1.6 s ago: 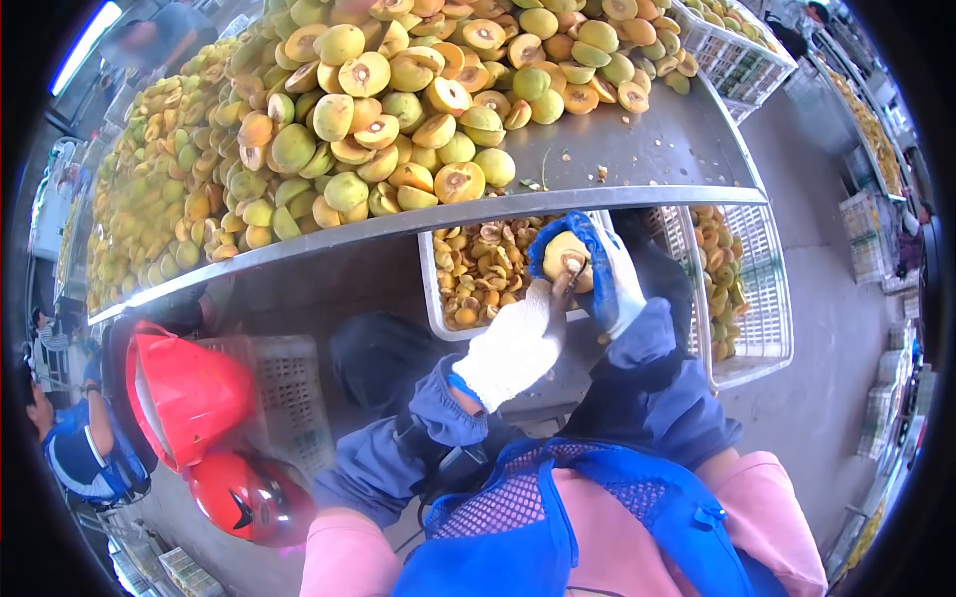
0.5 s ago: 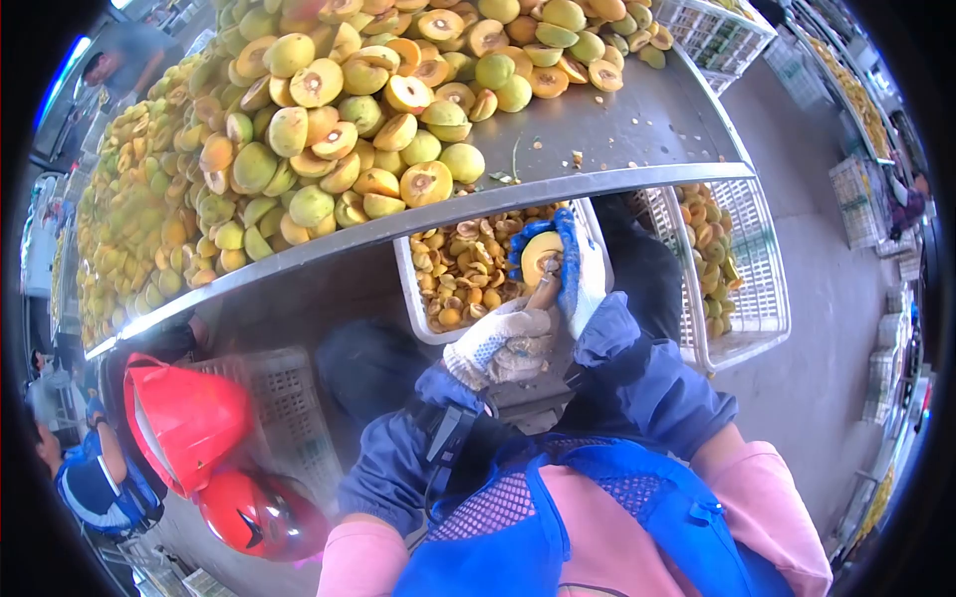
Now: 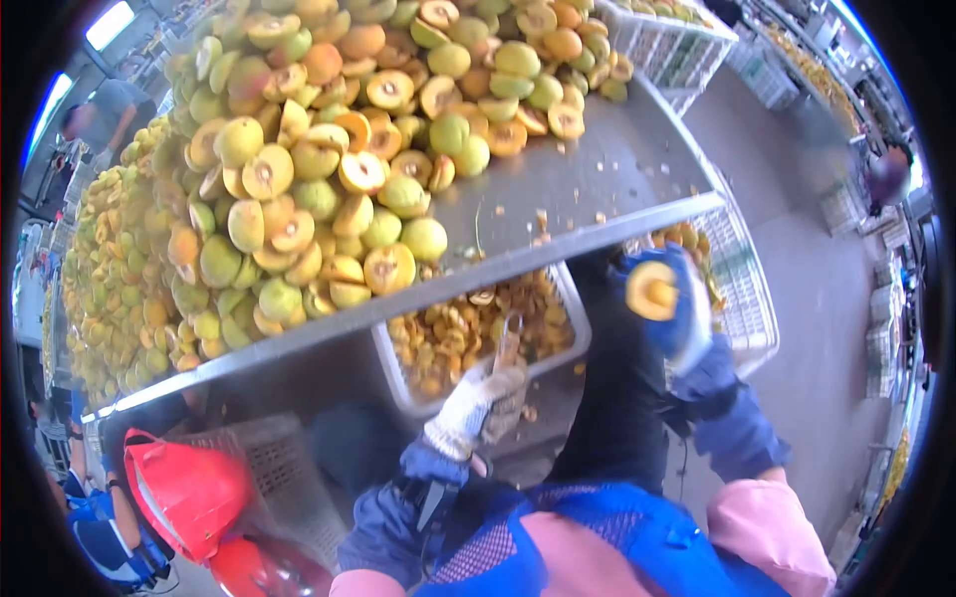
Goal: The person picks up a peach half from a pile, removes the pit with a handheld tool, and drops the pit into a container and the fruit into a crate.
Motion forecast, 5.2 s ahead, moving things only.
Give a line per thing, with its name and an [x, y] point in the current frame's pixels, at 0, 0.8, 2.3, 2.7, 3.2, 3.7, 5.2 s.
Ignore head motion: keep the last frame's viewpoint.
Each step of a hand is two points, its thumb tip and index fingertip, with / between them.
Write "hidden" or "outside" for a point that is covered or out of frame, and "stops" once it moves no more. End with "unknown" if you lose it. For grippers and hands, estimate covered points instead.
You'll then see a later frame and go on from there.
metal pitting tool with wooden handle: [508, 343] [505, 351] [503, 364] [510, 360] [500, 368] [506, 376] [507, 345]
yellow-orange peach half: hidden hidden [526, 317] [510, 338] [505, 338] [523, 321] hidden
yellow-green peach half: hidden hidden [618, 208] [618, 208] [618, 208] [618, 208] [524, 308]
pale yellow peach half: [565, 121] [574, 134] [541, 156] stops
left hand: [518, 375]/[518, 380] [509, 370]/[511, 374] [499, 404]/[500, 376] [517, 396]/[508, 370] [508, 399]/[512, 387] [505, 396]/[514, 387] [493, 402]/[502, 375]
right hand: [653, 277]/[648, 260] [574, 126]/[577, 127] [534, 312]/[525, 273] [509, 299]/[487, 318] [494, 287]/[482, 308] [548, 278]/[515, 290] [527, 329]/[506, 268]

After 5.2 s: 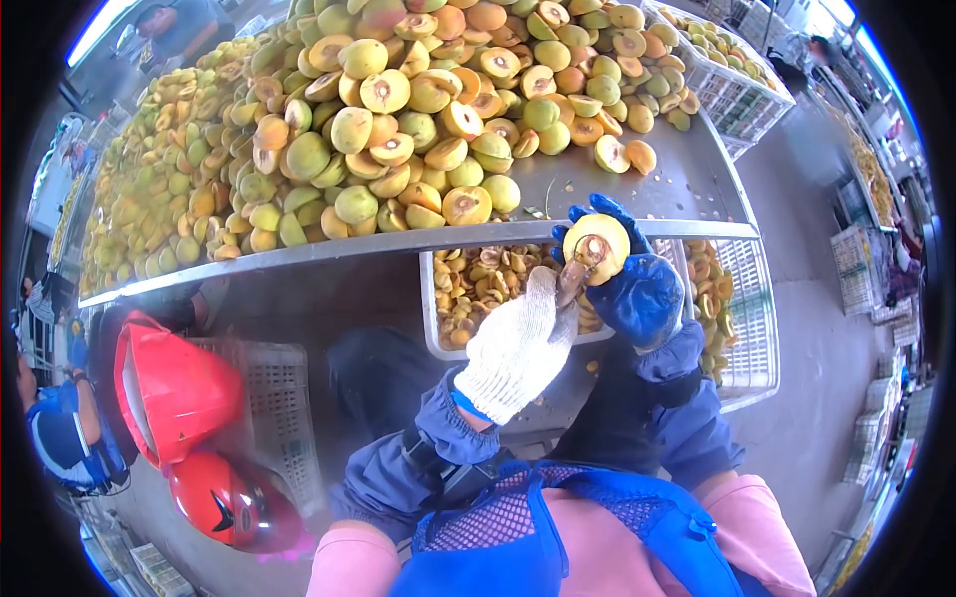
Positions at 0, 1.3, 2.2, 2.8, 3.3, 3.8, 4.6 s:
metal pitting tool with wooden handle: [574, 278] [558, 305] [577, 296] [567, 289] [566, 262] [577, 288] [571, 303]
yellow-green peach half: [596, 248] [569, 278] [609, 269] hidden hidden hidden hidden
orange peach half: [639, 157] [639, 157] [639, 157] [639, 157] [643, 180] [599, 262] [592, 271]
peach pit with flesh: [595, 248] [571, 281] [580, 268] hidden hidden hidden hidden
peach pit with flesh: hidden hidden hidden hidden [643, 184] [597, 264] hidden
left hand: [548, 330]/[565, 302] [545, 348]/[552, 314] [580, 325]/[582, 328] [566, 309]/[569, 320] [560, 311]/[564, 296] [556, 338]/[560, 309] [563, 335]/[561, 304]
right hand: [605, 252]/[593, 207] [579, 233]/[554, 252] [641, 239]/[614, 237] [680, 177]/[693, 144] [668, 162]/[633, 164] [613, 241]/[581, 245] [608, 255]/[591, 243]

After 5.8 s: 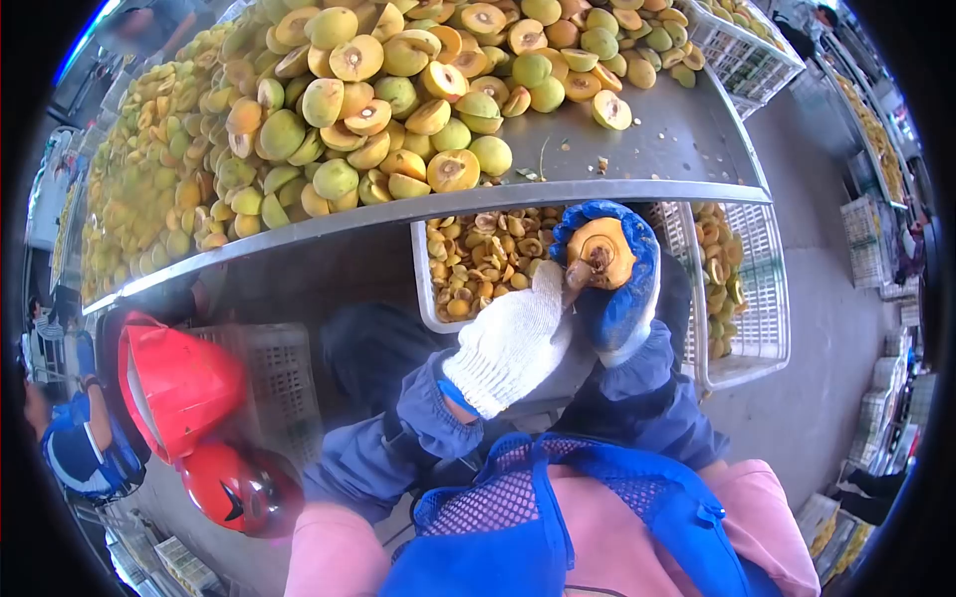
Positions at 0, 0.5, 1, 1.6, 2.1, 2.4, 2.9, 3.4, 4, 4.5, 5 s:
metal pitting tool with wooden handle: [578, 276] [566, 287] [570, 290] [558, 260] [555, 273] [549, 282] [589, 256] [598, 287] hidden hidden hidden
orange peach half: [600, 252] [580, 255] [586, 255] [598, 241] hidden hidden hidden hidden hidden hidden hidden
pale yellow peach half: [611, 110] [611, 110] [611, 110] [611, 110] [611, 110] [602, 117] [614, 225] [624, 263] [618, 244] [613, 231] [599, 250]
peach pit with flesh: [599, 258] [583, 265] [591, 263] [554, 238] hidden hidden hidden hidden hidden hidden hidden
left hand: [552, 328]/[567, 282] [552, 328]/[559, 277] [576, 338]/[576, 317] [557, 297]/[564, 297] [555, 300]/[554, 311] [548, 316]/[547, 313] [566, 310]/[574, 287] [587, 331]/[580, 305] [594, 320]/[586, 298] [602, 313]/[588, 291] [596, 325]/[594, 280]
right hand: [573, 249]/[577, 228] [579, 248]/[587, 217] [613, 212]/[582, 215] [634, 208]/[615, 203] [680, 116]/[691, 106] [604, 116]/[610, 96] [609, 220]/[605, 190] [629, 249]/[619, 229] [597, 212]/[588, 201] [600, 224]/[598, 210] [593, 218]/[582, 221]

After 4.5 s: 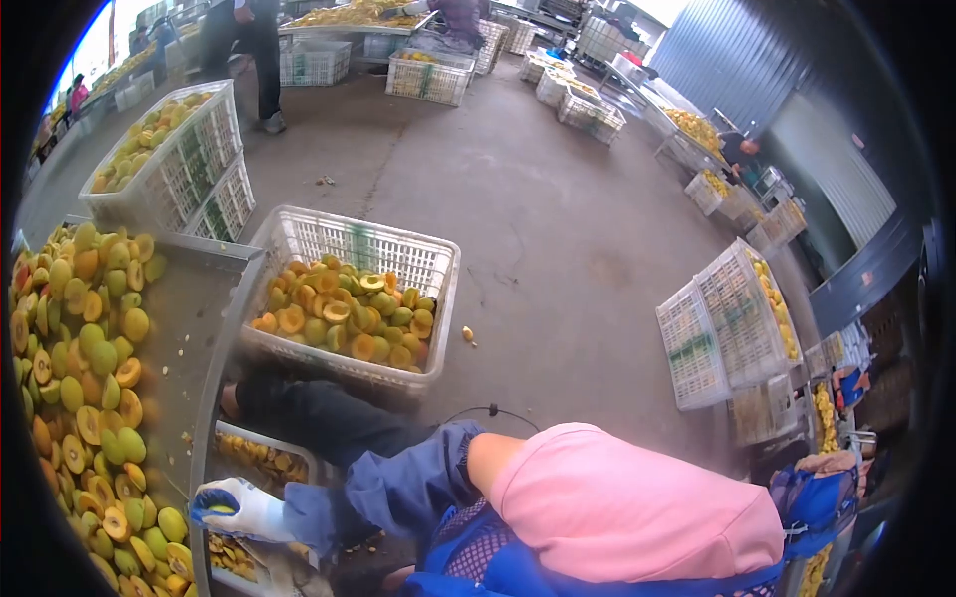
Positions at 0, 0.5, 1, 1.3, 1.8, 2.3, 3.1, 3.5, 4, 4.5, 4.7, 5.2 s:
metal pitting tool with wooden handle: hidden hidden [274, 555] [276, 560] [253, 549] [266, 531] [217, 555] [205, 560] [225, 570] [242, 554] stops
pale yellow peach half: [218, 507] [230, 527] [243, 546] [246, 549] [262, 380] hidden hidden hidden hidden hidden hidden hidden
golden peach half: [134, 324] [134, 324] [134, 324] [134, 324] [134, 324] [131, 322] [212, 516] [238, 536] [229, 515] [228, 538] [229, 544] [226, 546]
peach pit with flesh: hidden hidden hidden hidden hidden hidden hidden hidden [220, 528] [215, 552] [219, 559] [219, 566]
left hand: [275, 555]/[267, 540] [294, 548]/[263, 523] [301, 568]/[301, 559] [286, 571]/[292, 558] [273, 556]/[279, 558] [277, 539]/[290, 537] [245, 569]/[227, 572] [230, 574]/[208, 571] [247, 579]/[232, 582] [275, 577]/[239, 563] [285, 578]/[248, 564] [288, 578]/[254, 563]
right hand: [208, 525]/[202, 511] [206, 521]/[214, 517] [212, 514]/[222, 531] [210, 521]/[225, 539] [240, 358]/[237, 354] [137, 347]/[120, 314] [212, 544]/[186, 528] [221, 556]/[203, 550] [228, 543]/[204, 519] [210, 546]/[202, 540] [206, 554]/[202, 548] [192, 540]/[199, 555]

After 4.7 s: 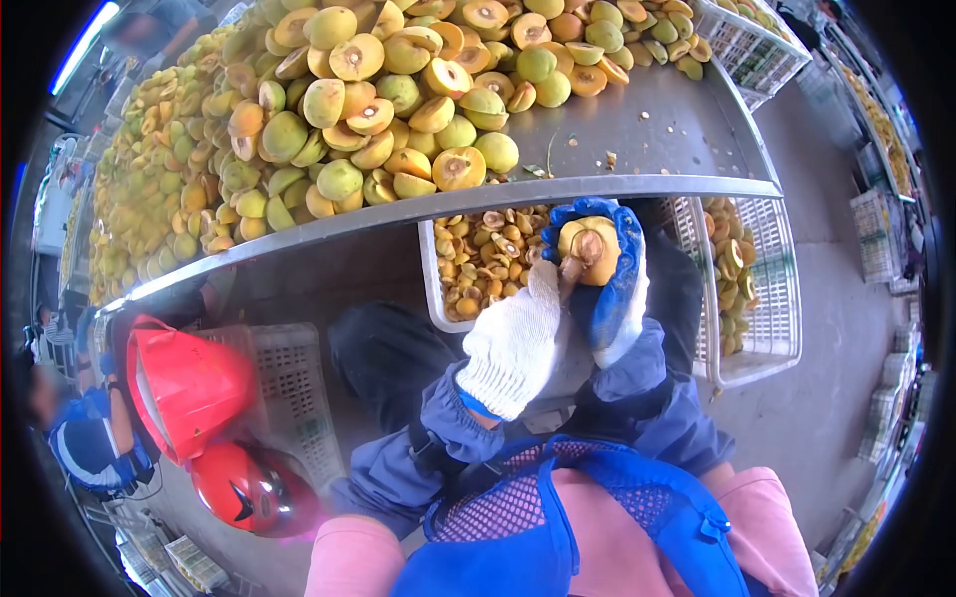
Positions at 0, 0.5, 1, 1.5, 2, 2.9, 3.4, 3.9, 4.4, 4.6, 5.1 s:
metal pitting tool with wooden handle: [571, 270] [564, 270] [570, 291] [570, 280] [547, 259] [557, 274] [609, 241] [606, 266] [589, 283] [580, 283] [565, 283]
reddish-orange peach half: [614, 70] [614, 70] [614, 70] [614, 70] [614, 70] [621, 50] [635, 206] [617, 235] [597, 243] [587, 249] [572, 248]
peach pit with flesh: [589, 245] [574, 245] [570, 248] [566, 250] hidden hidden hidden hidden hidden hidden hidden
peach pit with flesh: hidden hidden hidden hidden hidden hidden [636, 206] [626, 241] hidden hidden hidden
left hand: [551, 318]/[554, 271] [558, 323]/[561, 279] [576, 328]/[577, 307] [577, 308]/[582, 303] [552, 281]/[553, 291] [562, 300]/[560, 303] [591, 286]/[584, 244] [593, 315]/[590, 269] [594, 317]/[593, 283] [593, 319]/[585, 297] [569, 316]/[577, 299]
right hand: [600, 230]/[581, 216] [607, 208]/[567, 212] [607, 207]/[572, 223] [631, 218]/[594, 218] [755, 130]/[746, 124] [627, 45]/[622, 45] [620, 205]/[629, 168] [659, 218]/[631, 203] [627, 202]/[599, 207] [619, 202]/[585, 222] [594, 201]/[554, 222]

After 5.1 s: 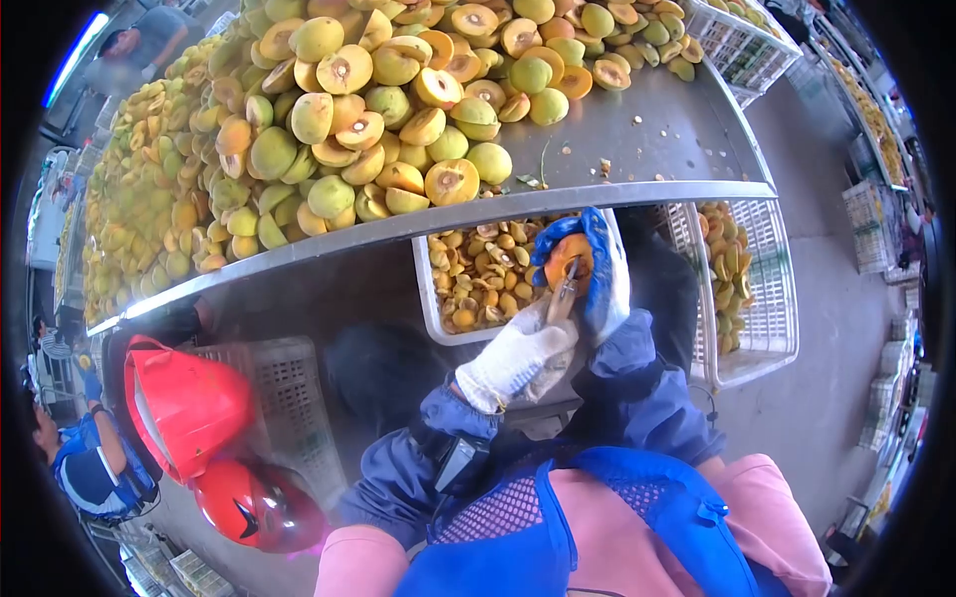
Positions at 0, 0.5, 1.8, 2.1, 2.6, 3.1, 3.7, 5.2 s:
metal pitting tool with wooden handle: [563, 297] [560, 310] [559, 244] [595, 267] [592, 300] [572, 305] [568, 305] [547, 300]
yellow-orange peach half: [611, 75] [611, 75] [648, 131] [615, 239] [604, 275] [589, 276] [577, 275] hidden
left hand: [568, 331]/[575, 312] [560, 337]/[570, 327] [558, 293]/[557, 271] [576, 310]/[574, 275] [575, 349]/[579, 306] [577, 342]/[574, 323] [569, 330]/[576, 318] [553, 323]/[549, 328]
right hand: [591, 214]/[551, 236] [624, 224]/[576, 233] [660, 116]/[637, 111] [633, 210]/[605, 196] [611, 259]/[597, 247] [610, 238]/[581, 237] [600, 218]/[568, 234] [654, 82]/[655, 57]

